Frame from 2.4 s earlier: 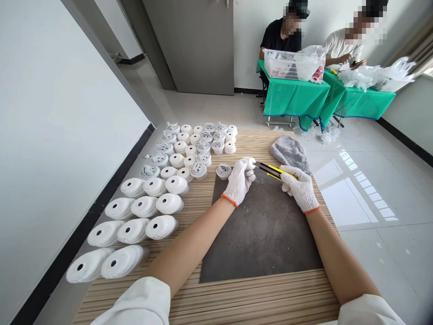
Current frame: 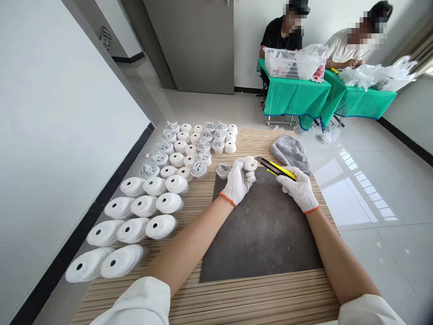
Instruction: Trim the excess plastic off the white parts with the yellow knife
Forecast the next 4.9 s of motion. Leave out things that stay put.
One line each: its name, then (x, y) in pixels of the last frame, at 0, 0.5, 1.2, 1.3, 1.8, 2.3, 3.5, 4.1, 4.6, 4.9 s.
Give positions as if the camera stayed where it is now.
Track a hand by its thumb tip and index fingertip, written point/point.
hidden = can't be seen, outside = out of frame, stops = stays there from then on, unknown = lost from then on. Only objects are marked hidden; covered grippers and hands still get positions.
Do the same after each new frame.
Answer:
left hand: (246, 159)/(246, 162) (250, 164)/(246, 163) (248, 162)/(244, 164) (246, 159)/(245, 163) (249, 163)/(246, 163) (251, 164)/(247, 163) (253, 167)/(249, 163) (251, 168)/(247, 164) (248, 160)/(245, 164) (248, 158)/(245, 164)

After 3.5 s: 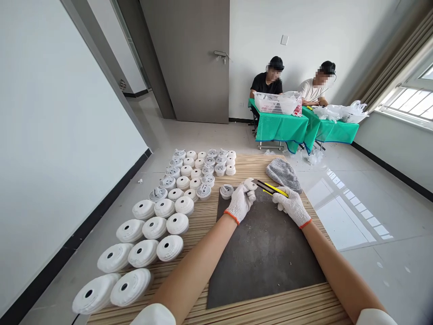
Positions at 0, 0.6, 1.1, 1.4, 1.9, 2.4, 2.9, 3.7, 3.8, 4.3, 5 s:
left hand: (253, 187)/(249, 183) (251, 187)/(247, 185) (248, 181)/(245, 184) (248, 179)/(245, 184) (245, 179)/(247, 183) (250, 184)/(247, 185) (251, 191)/(246, 186) (249, 182)/(248, 183) (250, 184)/(247, 183) (244, 178)/(245, 185) (258, 176)/(253, 177)
right hand: (274, 195)/(274, 192) (274, 196)/(273, 194) (273, 197)/(273, 193) (273, 196)/(273, 193) (274, 197)/(273, 193) (273, 197)/(272, 193) (274, 196)/(273, 193) (273, 195)/(272, 190) (273, 194)/(272, 192) (272, 196)/(270, 194) (276, 185)/(275, 188)

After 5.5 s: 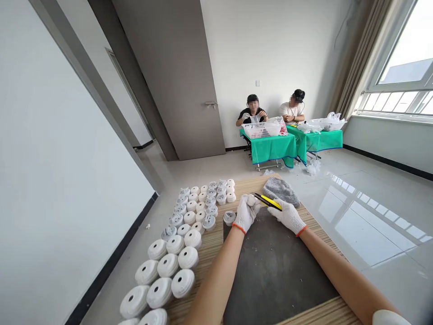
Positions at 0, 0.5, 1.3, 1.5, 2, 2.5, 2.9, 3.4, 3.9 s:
right hand: (269, 207)/(269, 202) (267, 209)/(264, 199) (266, 212)/(267, 207) (267, 209)/(271, 211) stops

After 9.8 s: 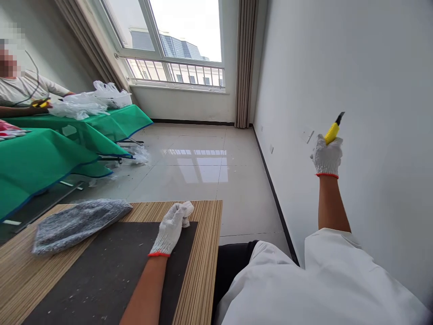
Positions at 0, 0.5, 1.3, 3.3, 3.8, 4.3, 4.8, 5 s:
yellow and black utility knife: hidden hidden (73, 267) hidden (3, 278) outside (26, 245) (56, 237)
small white plastic part: (187, 211) (176, 209) outside (3, 322) (10, 321) stops
left hand: (191, 205)/(188, 211) (180, 204)/(178, 212) outside (1, 323)/outside (8, 320)/outside (1, 322)/outside (11, 318)/outside (15, 319)/outside

